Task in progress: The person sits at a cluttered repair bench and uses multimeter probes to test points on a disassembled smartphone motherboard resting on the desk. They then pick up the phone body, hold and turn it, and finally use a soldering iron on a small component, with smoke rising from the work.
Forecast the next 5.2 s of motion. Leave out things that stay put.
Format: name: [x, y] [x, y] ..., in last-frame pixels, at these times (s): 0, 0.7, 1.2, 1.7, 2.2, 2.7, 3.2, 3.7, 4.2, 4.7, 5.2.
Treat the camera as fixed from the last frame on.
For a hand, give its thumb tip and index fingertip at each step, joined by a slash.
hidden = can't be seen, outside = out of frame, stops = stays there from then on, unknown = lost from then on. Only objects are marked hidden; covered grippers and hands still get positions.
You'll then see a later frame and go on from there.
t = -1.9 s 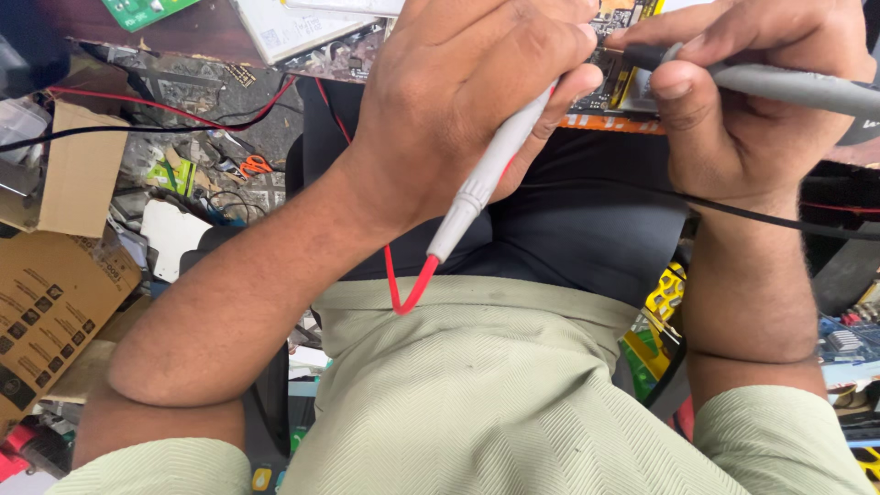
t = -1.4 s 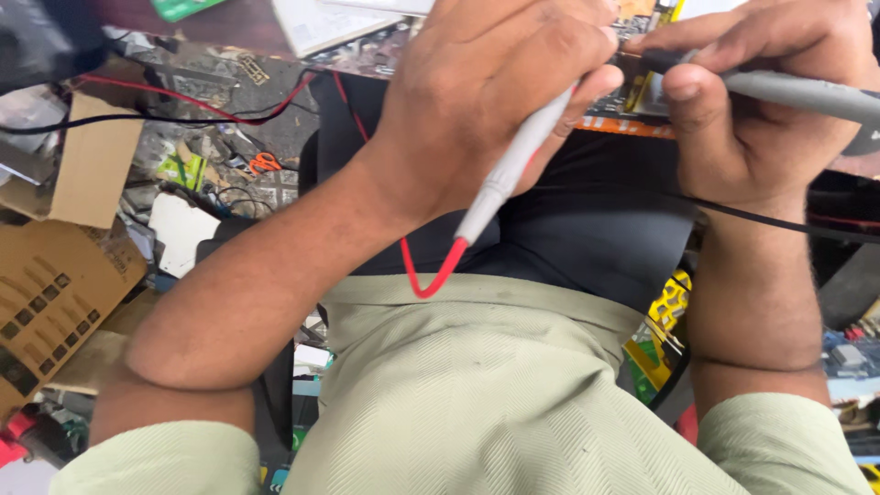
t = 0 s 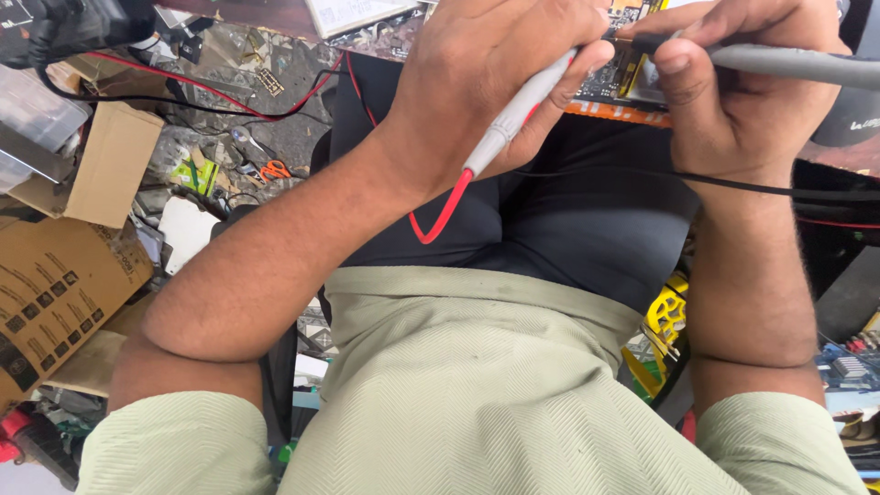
grey multimeter probe with red lead: [520, 110] [523, 108] [569, 91] [520, 93] [504, 66] [478, 90] [507, 310] [516, 275] [501, 227] [483, 47] outside
grey multimeter probe with black lead: [770, 62] [770, 61] [747, 43] [809, 50] [792, 101] [751, 233] [557, 341] [541, 294] [535, 266] hidden hidden
left hand: [588, 55]/[594, 27] [590, 58]/[594, 26] [620, 49]/[599, 28] [594, 55]/[586, 37] [590, 92]/[594, 68] [567, 156]/[578, 159] [564, 392]/[579, 354] [535, 314]/[582, 276] [503, 258]/[488, 244] unknown
right hand: [673, 60]/[707, 44] [677, 59]/[709, 44] [696, 49]/[714, 42] [729, 32]/[764, 22] [749, 22]/[762, 30] [748, 151]/[796, 153] [533, 321]/[529, 319] [538, 287]/[532, 276] [566, 270]/[561, 235] [541, 298]/[532, 251] [526, 294]/[516, 242]

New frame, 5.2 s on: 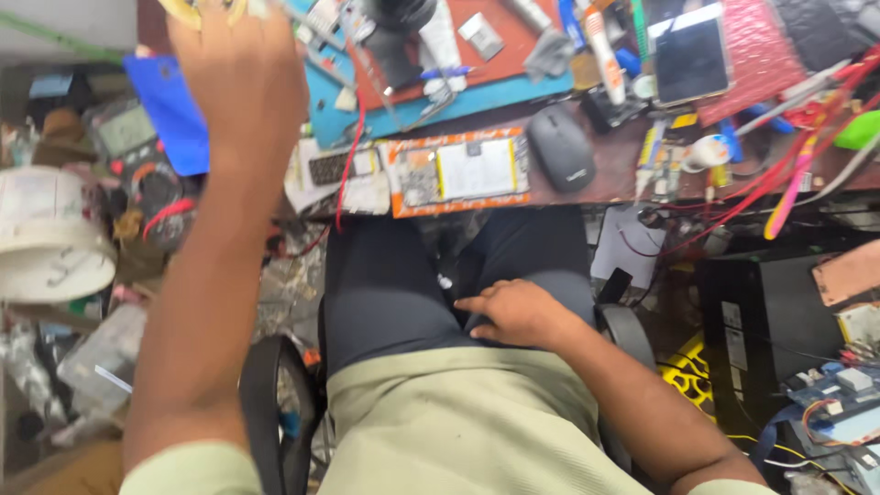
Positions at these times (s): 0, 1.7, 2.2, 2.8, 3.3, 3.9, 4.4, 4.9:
left hand: outside/[265, 27] [454, 338]/[452, 309] [586, 313]/[594, 292] [668, 255]/[666, 242] [669, 279]/[664, 267] [468, 343]/[464, 328] [462, 326]/[470, 316] [539, 303]/[531, 291]
right hand: [466, 339]/[449, 302] [649, 232]/[659, 217] unknown

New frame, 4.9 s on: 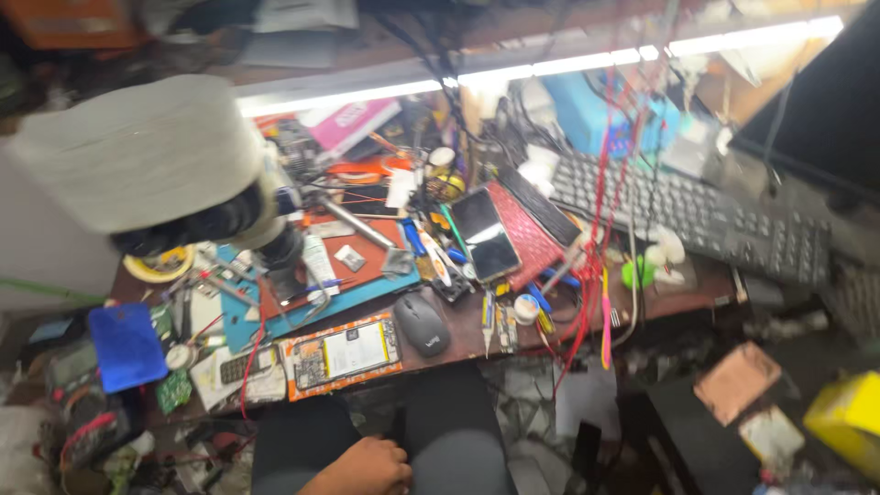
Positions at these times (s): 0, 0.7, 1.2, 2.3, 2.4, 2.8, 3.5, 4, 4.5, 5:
opened smartphone with exposed board and battery: [344, 353] [344, 353] [344, 353] [344, 353] [344, 353] [344, 353] [346, 393] [325, 477] outside outside
left hand: [423, 494]/[415, 481] outside outside outside outside outside [293, 452]/[323, 421] outside/[284, 466] outside outside
right hand: [796, 346]/[820, 362] [788, 364]/[806, 370] [520, 475]/[545, 448] [304, 429]/[299, 418] [304, 421]/[300, 394] [306, 409]/[300, 378] [350, 425]/[318, 376] outside/[335, 444] outside/[370, 475] outside/[367, 472]

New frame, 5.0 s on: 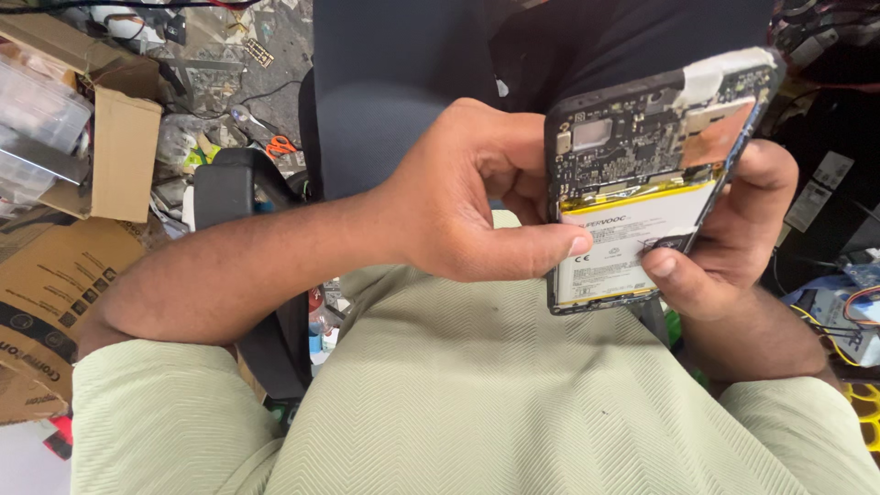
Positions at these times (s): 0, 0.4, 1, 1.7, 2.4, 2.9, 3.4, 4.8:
opened smartphone with exposed board and battery: [646, 190] [636, 175] [628, 173] [632, 172] [629, 172] [576, 146] [516, 152] [540, 53]
left hand: [575, 246]/[604, 189] [579, 233]/[598, 186] [574, 234]/[591, 185] [570, 221]/[591, 171] [567, 216]/[594, 165] [537, 171]/[557, 115] [465, 78]/[479, 79] outside
right hand: [654, 251]/[739, 147] [656, 236]/[733, 103] [651, 231]/[717, 97] [638, 233]/[743, 115] [632, 227]/[737, 117] [584, 202]/[657, 93] [522, 193]/[563, 81] [514, 138]/outside

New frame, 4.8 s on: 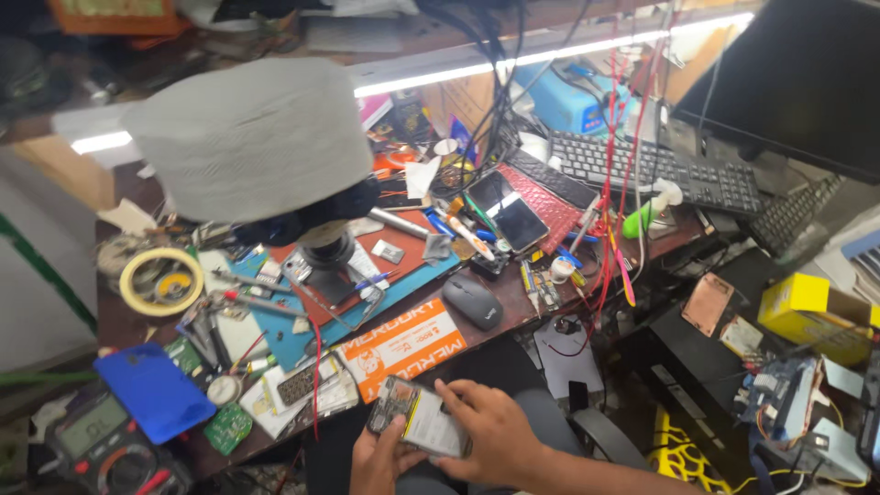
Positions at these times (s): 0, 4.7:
opened smartphone with exposed board and battery: [419, 418] [400, 348]
left hand: [402, 404]/[407, 386] [420, 494]/[425, 477]
right hand: [443, 464]/[438, 383] [459, 212]/[464, 211]

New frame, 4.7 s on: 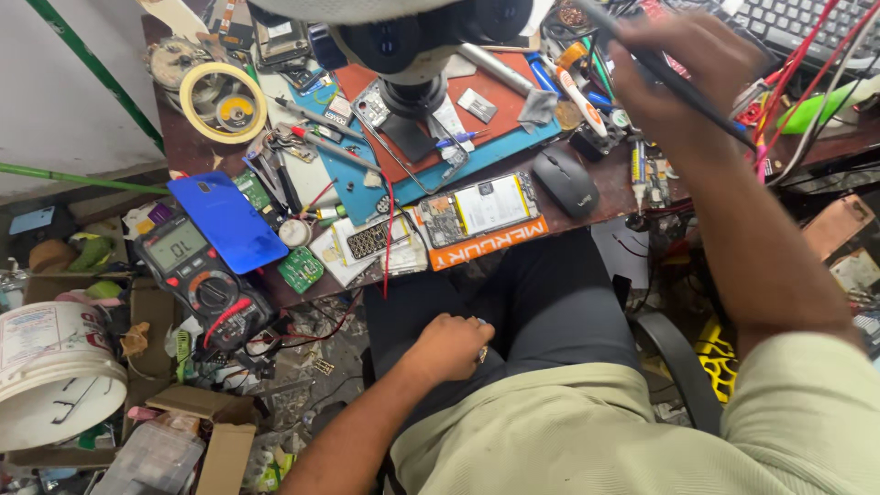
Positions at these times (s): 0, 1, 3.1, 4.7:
black soldering iron: [660, 69] hidden [744, 184] hidden
small round solder wire spool: [481, 353] [488, 356] [480, 283] [464, 337]
left hand: [480, 349]/[486, 336] [485, 360]/[496, 342] [489, 275]/[478, 262] [491, 331]/[468, 315]
right hand: [616, 48]/[631, 45] outside [733, 172]/[717, 177] unknown

